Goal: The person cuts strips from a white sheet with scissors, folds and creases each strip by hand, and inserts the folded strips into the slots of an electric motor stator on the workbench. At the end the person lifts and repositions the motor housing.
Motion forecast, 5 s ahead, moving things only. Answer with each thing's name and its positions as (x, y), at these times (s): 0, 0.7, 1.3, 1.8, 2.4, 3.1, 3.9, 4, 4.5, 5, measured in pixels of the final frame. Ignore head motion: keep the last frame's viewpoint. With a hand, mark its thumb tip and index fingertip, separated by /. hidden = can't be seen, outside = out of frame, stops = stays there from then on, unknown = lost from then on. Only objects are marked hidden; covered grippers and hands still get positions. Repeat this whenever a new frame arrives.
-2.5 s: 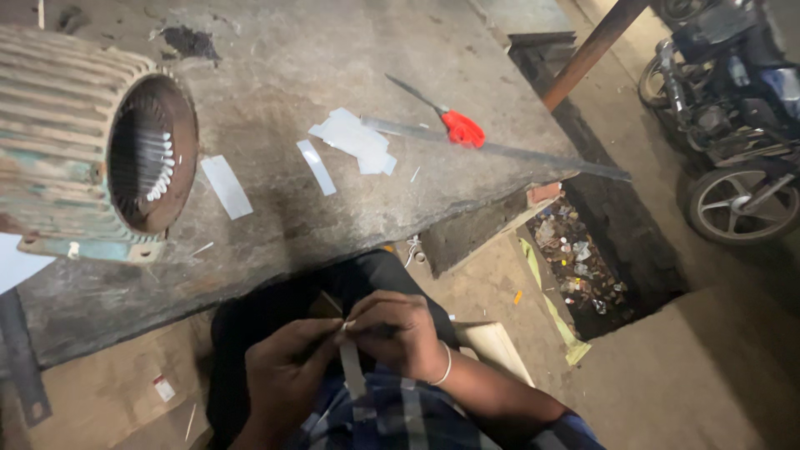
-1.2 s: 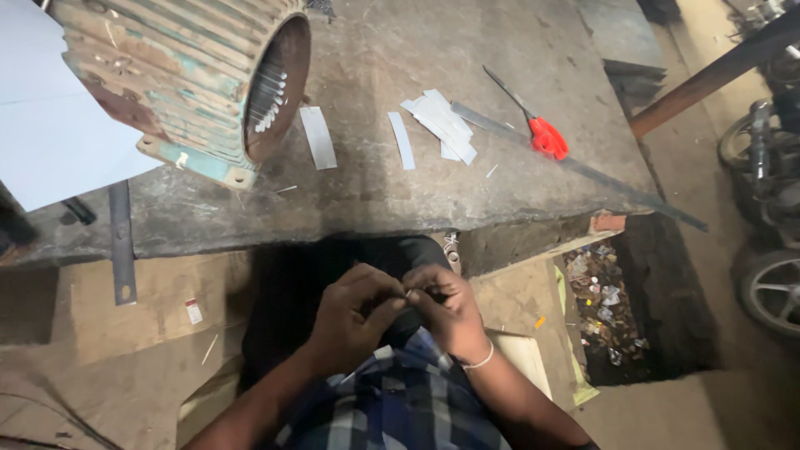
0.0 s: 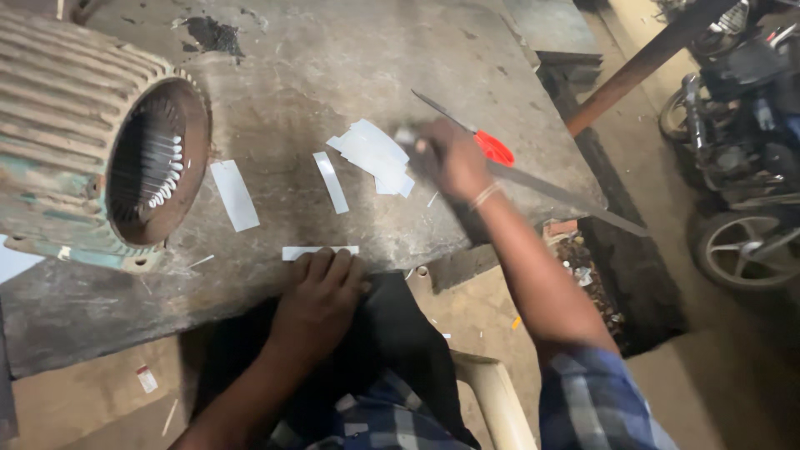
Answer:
narrow folded white strip: (320, 252) (369, 242) (369, 242) (369, 250) (326, 258) (332, 260) (324, 307) (323, 321) (307, 314) (291, 322)
long steel ruler: (525, 181) (515, 211) (511, 203) (504, 212) (494, 210) (481, 212) stops
left hand: (359, 290)/(356, 261) (394, 276)/(399, 238) (388, 276)/(387, 237) (371, 293)/(385, 262) (368, 297)/(360, 264) (356, 294)/(360, 260) (313, 315)/(315, 304) (319, 328)/(314, 319) (304, 324)/(300, 309) (279, 331)/(280, 316)
right hand: (419, 146)/(418, 133) (416, 240)/(402, 224) (410, 239)/(401, 225) (417, 238)/(415, 231) (396, 238)/(391, 223) (371, 247)/(364, 232) (338, 300)/(329, 286) (340, 310)/(333, 308) (321, 332)/(312, 314) (300, 330)/(295, 310)

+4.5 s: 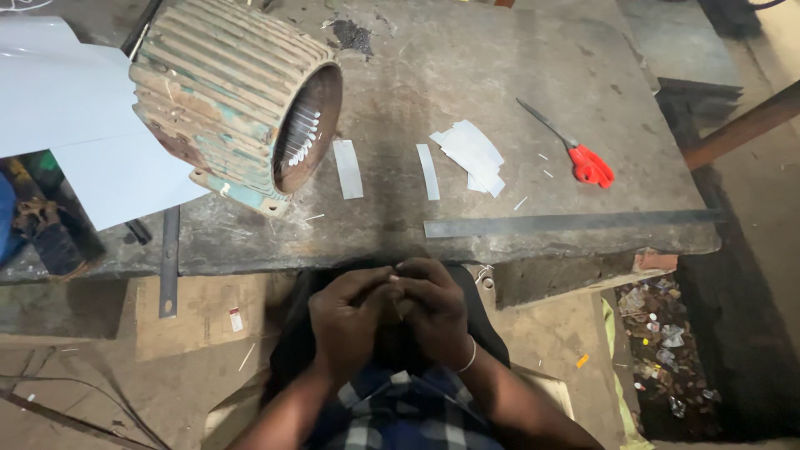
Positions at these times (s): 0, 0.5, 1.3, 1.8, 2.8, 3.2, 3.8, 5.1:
narrow folded white strip: (392, 280) (378, 283) (339, 284) (288, 216) (305, 214) (284, 175) (283, 172) hidden
left hand: (389, 287)/(388, 274) (367, 288)/(371, 276) (329, 287)/(338, 276) (267, 247)/(258, 230) (260, 241)/(257, 229) (261, 244)/(262, 227) (267, 242)/(264, 229) (270, 247)/(273, 231)
right hand: (400, 299)/(397, 281) (384, 293)/(383, 275) (351, 291)/(354, 274) (295, 224)/(301, 212) (290, 178)/(290, 179) (293, 183)/(293, 176) (291, 184)/(295, 178) (299, 184)/(299, 179)

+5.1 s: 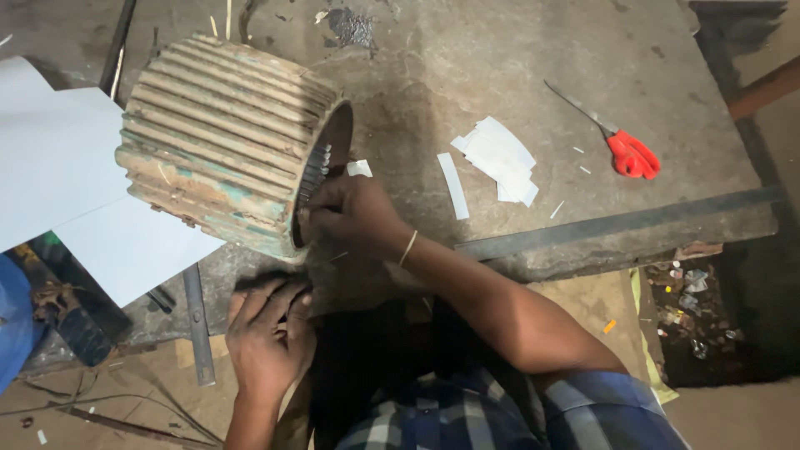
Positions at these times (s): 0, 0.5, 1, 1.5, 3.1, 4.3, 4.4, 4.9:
wide white strip: hidden hidden hidden (511, 117) (451, 319) (488, 343) (488, 344) (455, 384)
red-handled scissors: (612, 136) (612, 136) (612, 136) (612, 136) (602, 295) (508, 371) (514, 368) (623, 153)
left hand: (300, 298)/(301, 282) (302, 299)/(302, 279) (294, 315)/(293, 303) (376, 346)/(376, 331) (463, 321)/(460, 279) (505, 341)/(495, 290) (502, 341)/(497, 297) (451, 363)/(449, 343)
right hand: (319, 217)/(317, 211) (310, 208)/(320, 204) (424, 179)/(420, 161) (522, 144)/(536, 110) (590, 325)/(581, 298) (498, 405)/(508, 406) (510, 397)/(513, 397) (634, 175)/(643, 162)

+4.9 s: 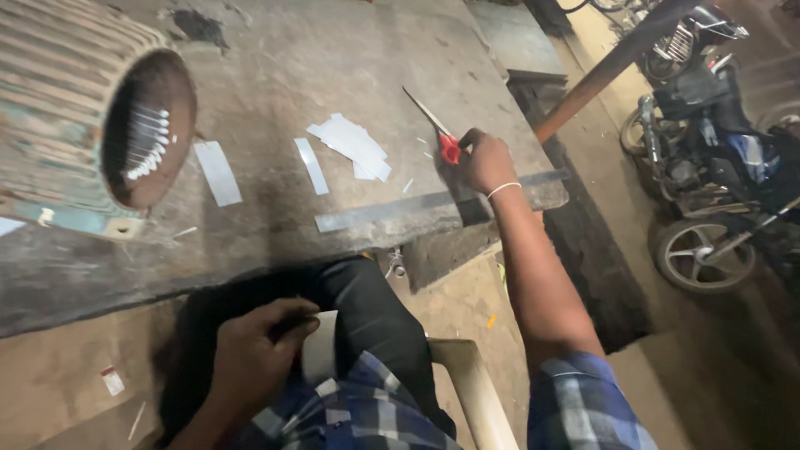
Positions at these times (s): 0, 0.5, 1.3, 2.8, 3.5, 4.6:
wide white strip: (319, 346) (318, 362) (313, 360) (308, 361) (290, 329) (310, 365)
left hand: (312, 325)/(310, 308) (302, 324)/(304, 309) (300, 330)/(299, 319) (304, 341)/(304, 341) (273, 327)/(273, 321) (299, 336)/(299, 322)
right hand: (457, 153)/(462, 144) (324, 326)/(322, 310) (324, 319)/(318, 315) (325, 335)/(323, 334) (313, 333)/(313, 312) (326, 331)/(319, 319)

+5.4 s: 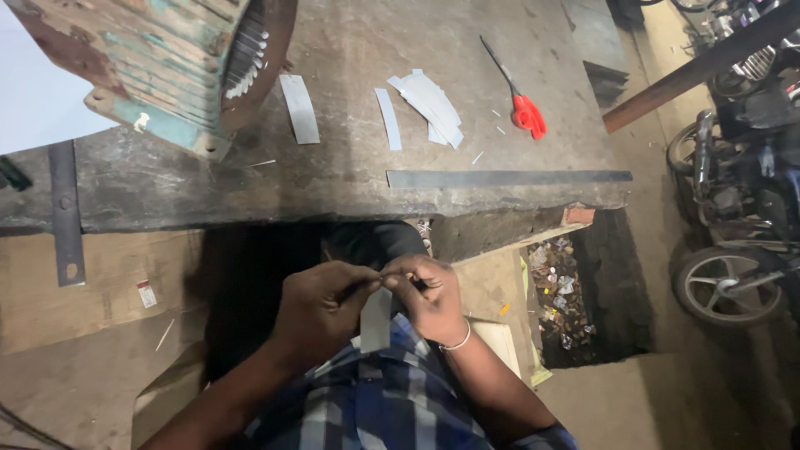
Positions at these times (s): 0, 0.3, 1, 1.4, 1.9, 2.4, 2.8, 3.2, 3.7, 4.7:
wide white strip: (375, 318) (376, 306) (368, 303) (365, 306) (380, 308) (339, 177) (370, 177) (370, 177) (376, 176) (382, 191)
long steel ruler: (509, 177) (509, 177) (509, 177) (509, 177) (509, 177) (512, 179) (526, 179) stops
left hand: (375, 286)/(374, 275) (376, 281)/(371, 272) (372, 284)/(371, 283) (369, 281)/(371, 280) (377, 301)/(378, 298) (371, 216)/(371, 205) (399, 232)/(401, 196) (393, 223)/(403, 192) (394, 221)/(399, 189) (357, 224)/(372, 199)
right hand: (390, 279)/(387, 277) (393, 273)/(392, 272) (388, 279)/(385, 279) (385, 279)/(381, 281) (392, 299)/(390, 295) (411, 194)/(413, 162) (429, 177)/(429, 166) (415, 188)/(407, 172) (413, 177)/(407, 160) (427, 176)/(428, 159)

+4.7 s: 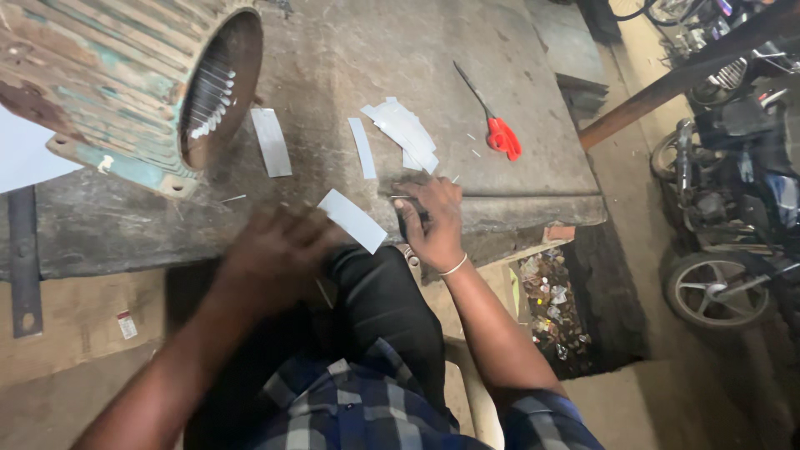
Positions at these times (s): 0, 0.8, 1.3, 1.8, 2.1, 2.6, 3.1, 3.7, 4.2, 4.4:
wide white strip: (352, 221) (289, 209) (304, 209) (319, 217) (327, 208) (332, 213) (336, 218) (338, 218) (336, 215) (322, 222)
long steel ruler: (500, 202) (502, 200) (502, 196) (500, 194) (502, 199) (490, 201) stops
left hand: (329, 256)/(343, 230) (282, 245)/(292, 227) (294, 244)/(301, 231) (306, 254)/(317, 238) (346, 256)/(358, 226) (356, 260)/(368, 226) (361, 258)/(369, 228) (359, 256)/(363, 225) (357, 252)/(358, 220) (350, 258)/(346, 242)
right hand: (400, 204)/(399, 187) (410, 205)/(407, 194) (409, 203)/(408, 195) (408, 204)/(407, 195) (408, 205)/(408, 195) (384, 219)/(381, 206) (387, 230)/(376, 211) (379, 212)/(369, 195) (386, 235)/(375, 217) (385, 228)/(375, 209)

